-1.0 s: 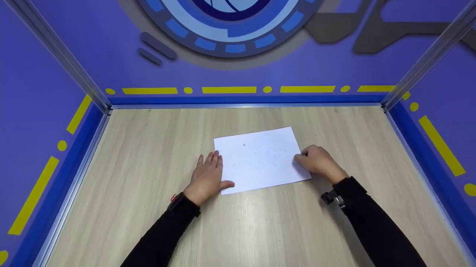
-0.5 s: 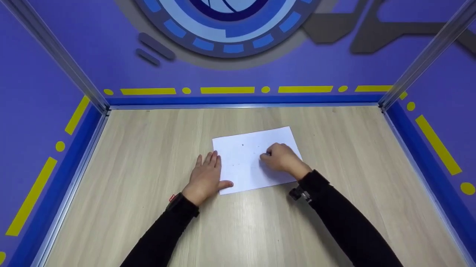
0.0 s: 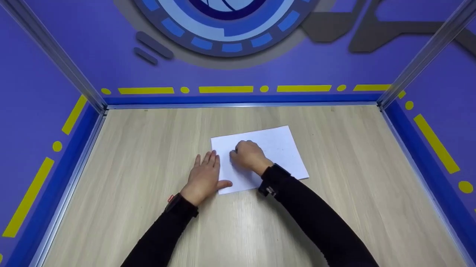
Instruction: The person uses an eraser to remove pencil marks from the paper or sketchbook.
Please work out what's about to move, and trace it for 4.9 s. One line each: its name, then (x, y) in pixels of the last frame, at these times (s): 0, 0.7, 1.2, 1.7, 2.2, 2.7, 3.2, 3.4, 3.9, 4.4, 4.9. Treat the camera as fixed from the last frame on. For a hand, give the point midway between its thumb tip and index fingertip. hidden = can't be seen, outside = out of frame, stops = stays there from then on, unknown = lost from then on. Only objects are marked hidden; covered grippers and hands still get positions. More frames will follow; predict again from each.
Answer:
small dark eraser: (236, 151) (276, 143) (295, 143) (287, 149) (236, 165) (248, 165) (293, 158) (296, 159) (311, 150) (315, 142) (317, 152)
right hand: (239, 159) (279, 152) (298, 152) (288, 157) (240, 175) (251, 174) (295, 166) (299, 165) (312, 157) (316, 150) (322, 153)

